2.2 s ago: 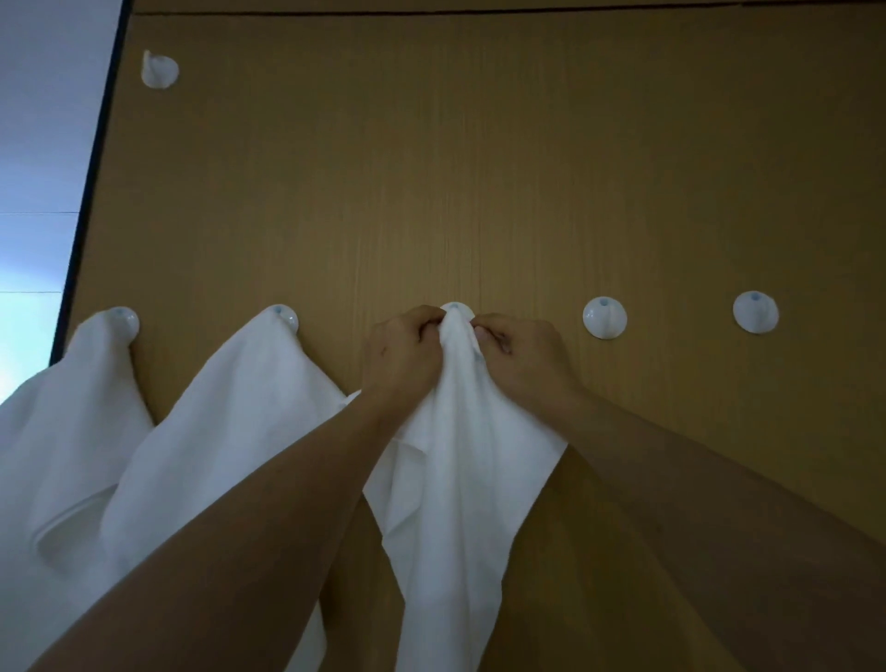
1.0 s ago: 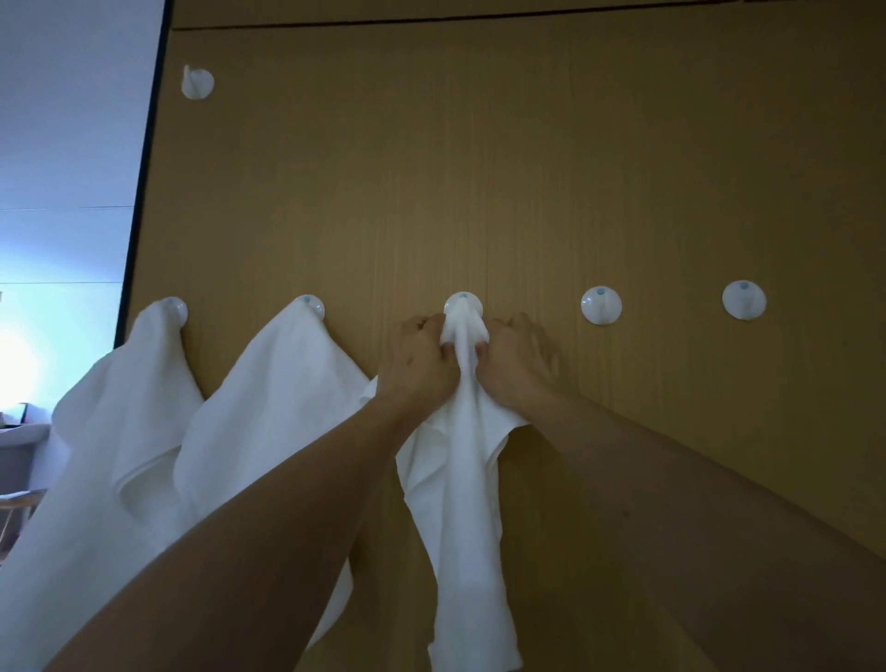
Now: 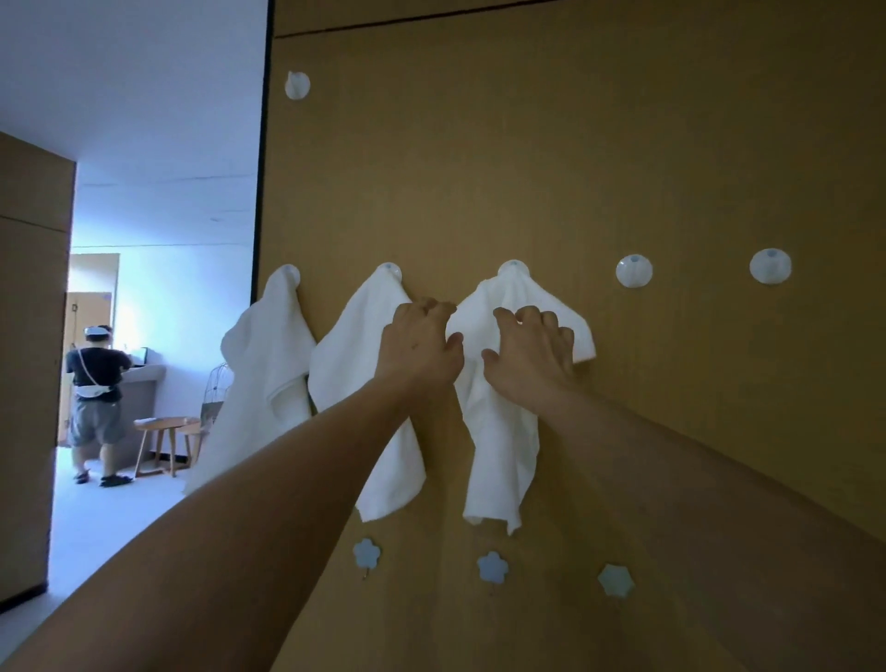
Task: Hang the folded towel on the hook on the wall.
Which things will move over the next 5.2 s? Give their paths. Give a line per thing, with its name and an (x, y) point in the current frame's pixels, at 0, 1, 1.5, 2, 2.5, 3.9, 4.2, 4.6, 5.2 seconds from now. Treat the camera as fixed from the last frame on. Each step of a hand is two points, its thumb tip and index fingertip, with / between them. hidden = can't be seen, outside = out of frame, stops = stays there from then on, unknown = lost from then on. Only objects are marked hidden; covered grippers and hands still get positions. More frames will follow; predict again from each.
left hand: (458, 331)/(450, 305) outside unknown
right hand: (485, 342)/(501, 309) outside unknown

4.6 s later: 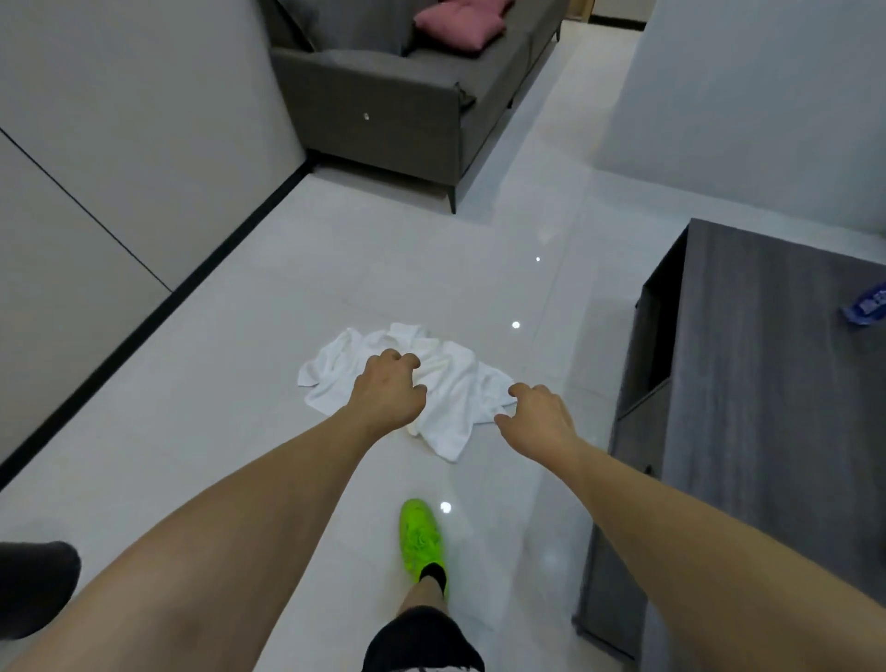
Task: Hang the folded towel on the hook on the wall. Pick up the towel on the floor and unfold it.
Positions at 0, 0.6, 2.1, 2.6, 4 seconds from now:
white towel: (446, 399) (446, 399) (449, 393) (463, 332) (711, 359)
left hand: (419, 384)/(413, 361) (424, 336)/(419, 330) (460, 393)/(456, 392) (453, 319)/(446, 319) (713, 148)/(710, 81)
right hand: (501, 414)/(513, 390) (474, 365)/(488, 359) (475, 393)/(476, 394) (470, 333)/(477, 329) outside/(861, 2)

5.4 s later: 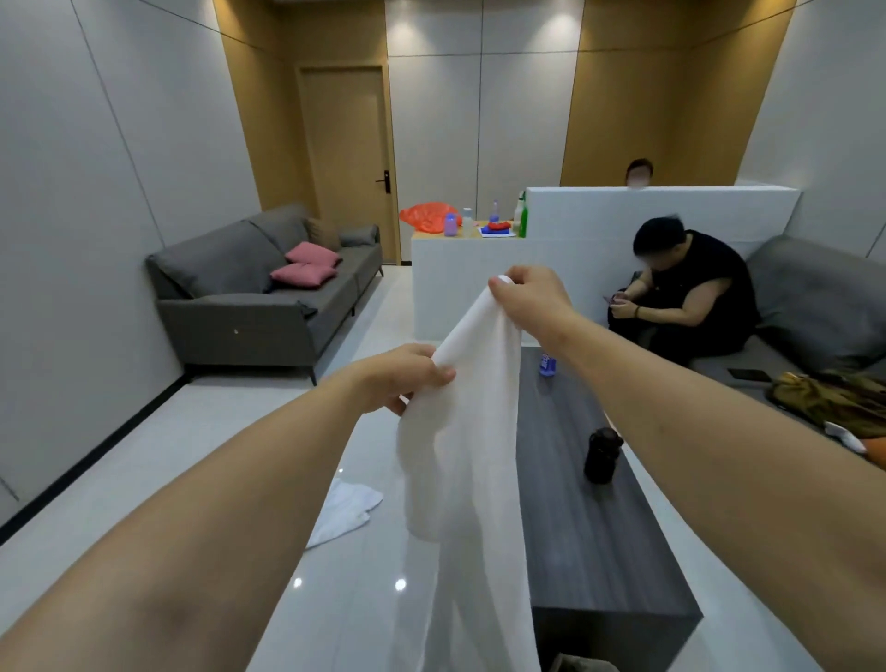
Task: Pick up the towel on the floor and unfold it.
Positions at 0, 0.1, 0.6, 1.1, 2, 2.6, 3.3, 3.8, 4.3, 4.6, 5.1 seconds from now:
white towel: (468, 478) (510, 474) (594, 429) (577, 400) (544, 362) (563, 243) (545, 468) (556, 502) (533, 475) (523, 468) (522, 492)
left hand: (452, 374)/(462, 374) (488, 360)/(491, 365) (577, 340)/(569, 325) (530, 318)/(516, 313) (499, 298)/(494, 302) (523, 186)/(509, 195) (496, 544)/(492, 537) (498, 522)/(494, 521) (466, 448)/(466, 452) (463, 438)/(462, 442) (463, 452)/(462, 457)
right hand: (494, 277)/(493, 294) (540, 287)/(539, 305) (616, 313)/(625, 316) (632, 283)/(633, 280) (575, 287)/(574, 294) (620, 190)/(615, 201) (619, 509)/(618, 515) (634, 501)/(630, 507) (583, 435)/(577, 437) (565, 427)/(562, 430) (553, 439)/(552, 442)

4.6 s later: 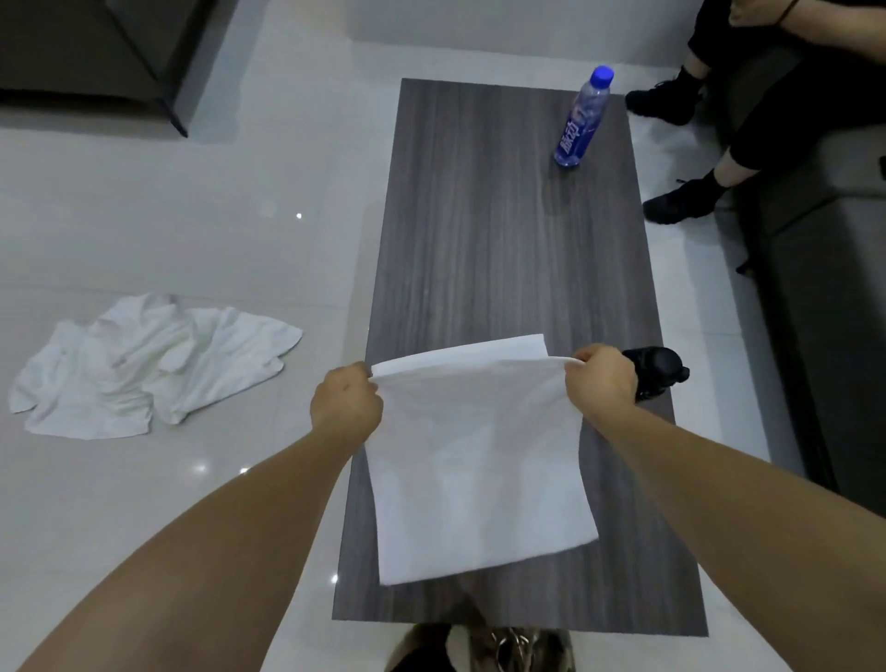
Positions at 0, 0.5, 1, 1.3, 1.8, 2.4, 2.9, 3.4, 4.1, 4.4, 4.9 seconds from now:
white towel: (478, 460) (476, 448) (476, 447) (477, 449) (474, 448) (488, 514) (499, 584) outside hidden hidden hidden
left hand: (364, 385)/(365, 383) (382, 359)/(381, 365) (386, 360)/(375, 354) (402, 373)/(392, 354) (464, 550)/(463, 536) (477, 660)/(477, 620) (485, 666)/(481, 668) outside/(540, 601) unknown
right hand: (582, 365)/(573, 363) (548, 335)/(545, 336) (537, 336)/(548, 336) (527, 352)/(536, 347) (500, 530)/(489, 521) (516, 633)/(505, 618) (536, 655)/(531, 636) outside/(673, 637) unknown

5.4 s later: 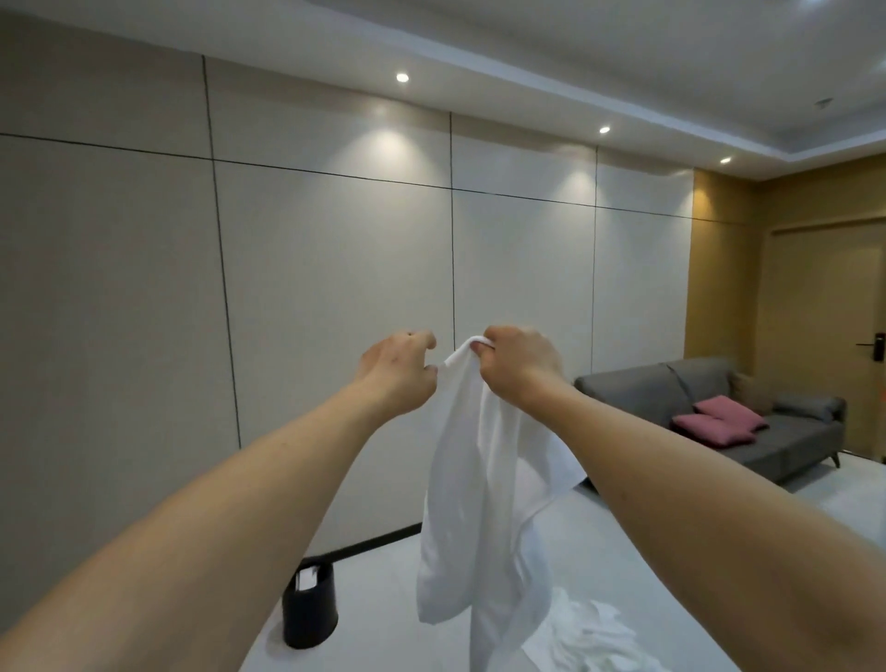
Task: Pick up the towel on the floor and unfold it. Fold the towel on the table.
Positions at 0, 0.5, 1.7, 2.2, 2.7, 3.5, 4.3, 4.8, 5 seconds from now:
white towel: (491, 492) (291, 490) outside outside outside outside outside outside outside
left hand: (434, 360)/(430, 339) (213, 384)/(212, 364) outside outside outside outside outside outside outside
right hand: (480, 339)/(489, 357) (258, 358)/(270, 370) outside outside outside outside outside outside outside

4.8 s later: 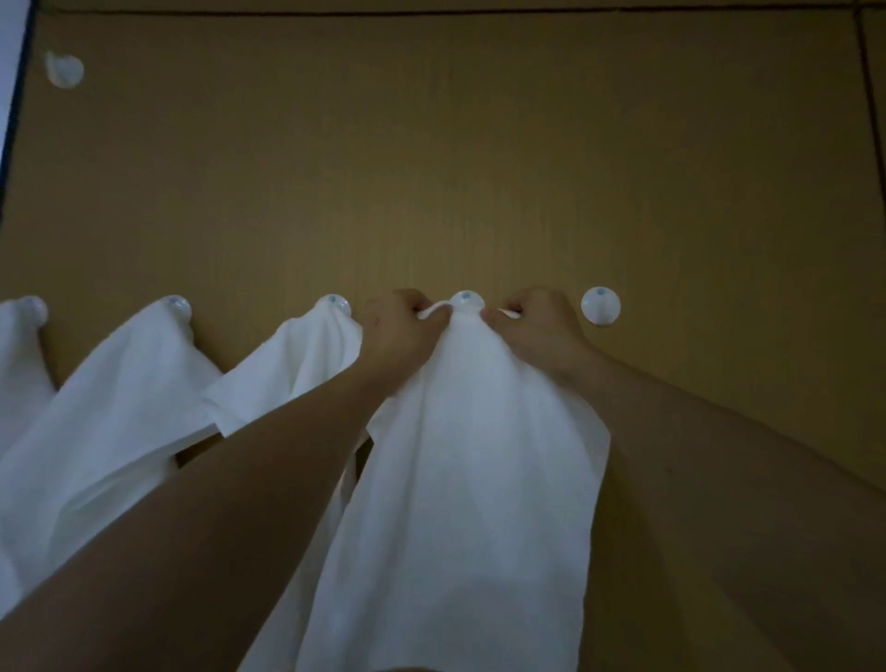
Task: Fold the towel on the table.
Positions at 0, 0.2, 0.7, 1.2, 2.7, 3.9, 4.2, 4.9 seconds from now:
white towel: (471, 492) (493, 448) (480, 456) (479, 475) (480, 508) hidden hidden hidden
left hand: (443, 303)/(434, 326) (440, 277)/(432, 287) (446, 294)/(464, 294) (447, 313)/(458, 305) (477, 335)/(471, 304) unknown
right hand: (488, 310)/(506, 334) (482, 278)/(492, 286) (492, 288)/(499, 293) (486, 312)/(476, 315) (513, 354)/(521, 330) unknown

